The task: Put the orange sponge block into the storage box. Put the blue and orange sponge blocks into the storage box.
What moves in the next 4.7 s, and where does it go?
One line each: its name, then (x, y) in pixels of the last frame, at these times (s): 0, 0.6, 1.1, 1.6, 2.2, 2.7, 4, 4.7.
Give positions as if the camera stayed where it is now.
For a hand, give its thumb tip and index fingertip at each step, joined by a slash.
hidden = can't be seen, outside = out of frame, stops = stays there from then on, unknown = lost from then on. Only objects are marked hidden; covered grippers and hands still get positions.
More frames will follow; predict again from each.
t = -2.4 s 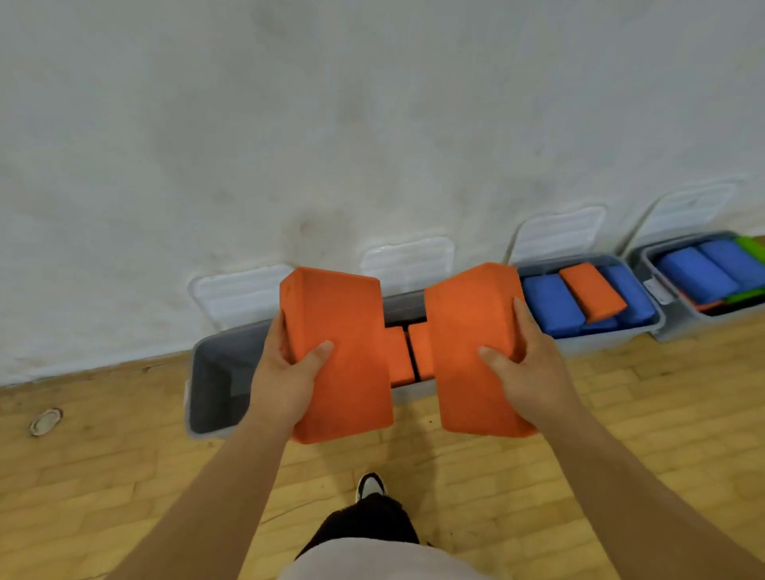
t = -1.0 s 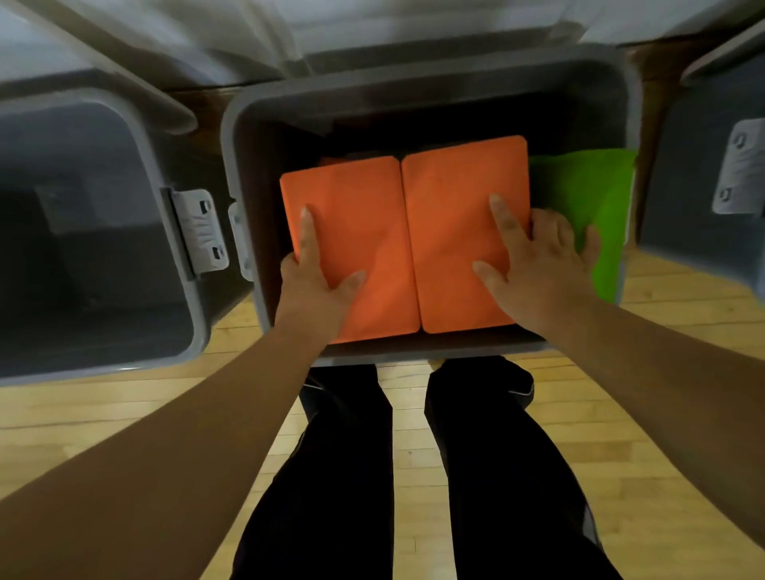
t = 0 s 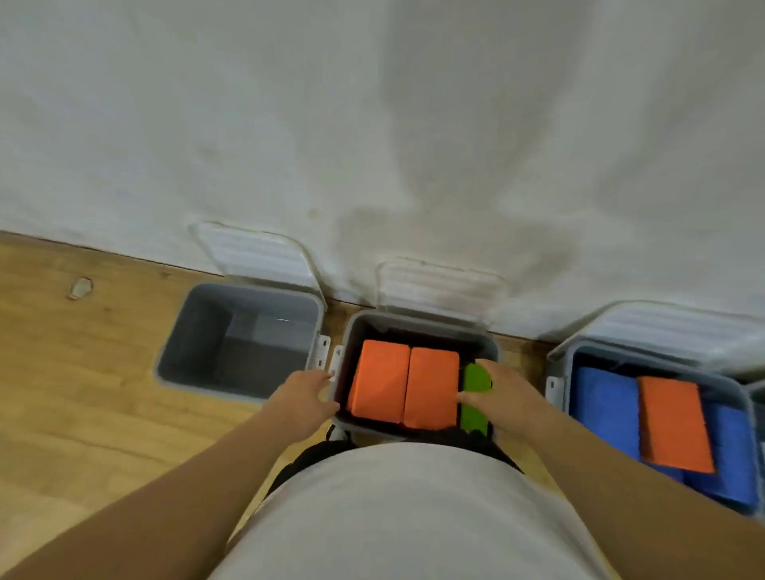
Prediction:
left hand: (340, 404)/(330, 373) outside outside outside unknown
right hand: (454, 396)/(471, 362) outside/(346, 528) outside outside unknown

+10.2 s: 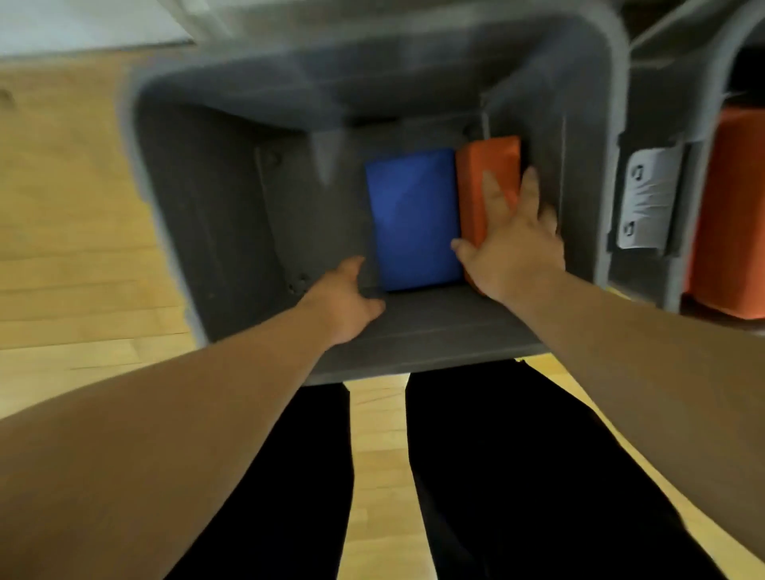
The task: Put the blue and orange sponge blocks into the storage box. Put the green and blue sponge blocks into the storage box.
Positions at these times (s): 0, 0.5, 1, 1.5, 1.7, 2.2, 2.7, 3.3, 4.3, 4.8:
orange sponge block: (490, 203) (508, 232) stops

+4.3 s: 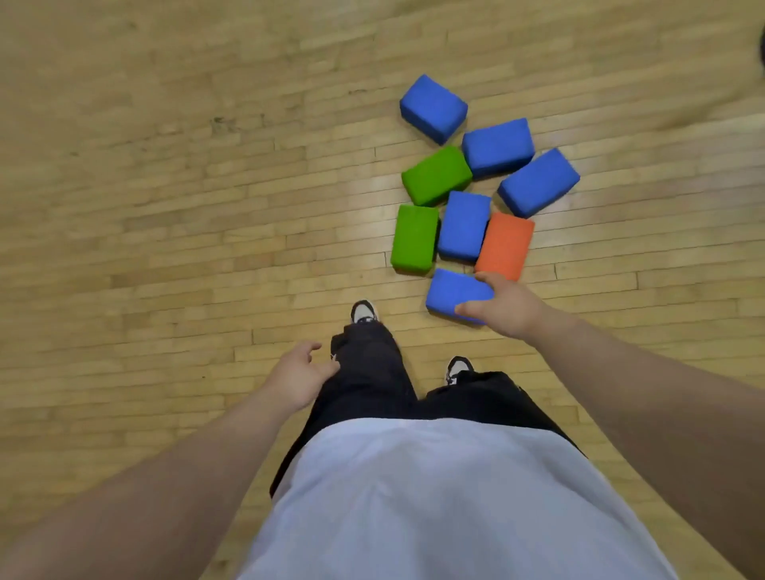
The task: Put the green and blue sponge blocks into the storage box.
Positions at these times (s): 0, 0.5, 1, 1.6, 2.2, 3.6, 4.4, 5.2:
green sponge block: (415, 238) (415, 238) (411, 234) (392, 227) (457, 284) hidden hidden hidden
blue sponge block: (458, 295) (458, 295) (448, 292) (438, 279) (484, 341) outside hidden hidden
left hand: (340, 360)/(321, 342) (414, 232)/(423, 215) (412, 254)/(434, 253) (394, 237)/(424, 232) (463, 289)/(496, 273) unknown
right hand: (456, 305)/(476, 273) (461, 259)/(500, 263) (454, 290)/(495, 293) (448, 290)/(477, 281) (492, 339)/(531, 350) unknown

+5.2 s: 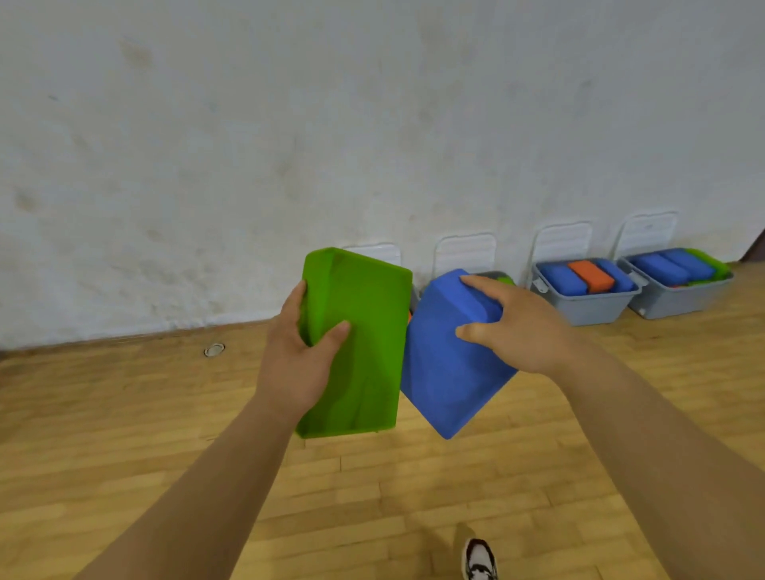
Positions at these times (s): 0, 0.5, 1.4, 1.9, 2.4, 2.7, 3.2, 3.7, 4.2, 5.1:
green sponge block: (354, 343) (358, 265) (330, 232) (333, 281) (332, 315) (352, 312) (389, 334) stops
blue sponge block: (457, 354) (426, 255) (385, 241) (373, 291) (360, 329) stops
left hand: (347, 319)/(302, 277) (355, 239)/(324, 222) (327, 209)/(312, 202) (333, 259)/(318, 261) (331, 296)/(319, 296) (346, 295)/(336, 292) (382, 325)/(371, 320) (368, 310)/(362, 310) (334, 233)/(331, 233) (386, 287)/(376, 305)
right hand: (460, 326)/(463, 270) (426, 228)/(421, 203) (380, 219)/(382, 207) (370, 268)/(369, 263) (357, 308)/(359, 303) (361, 304)/(366, 291) (394, 325)/(395, 317) (388, 307)/(393, 306) (365, 233)/(376, 234) (380, 261)/(367, 268)

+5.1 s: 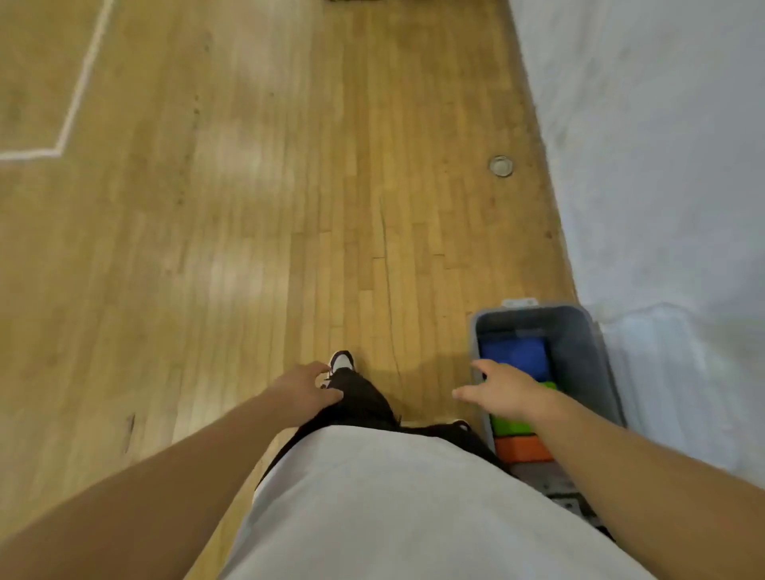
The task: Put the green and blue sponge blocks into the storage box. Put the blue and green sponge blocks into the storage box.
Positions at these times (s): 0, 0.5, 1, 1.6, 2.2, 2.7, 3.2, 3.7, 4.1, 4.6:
left hand: (342, 392)/(329, 369) (118, 556)/(114, 553) outside outside outside outside outside outside outside outside
right hand: (449, 390)/(473, 360) (183, 437)/(215, 395) (68, 393)/(107, 362) outside outside outside outside outside outside outside

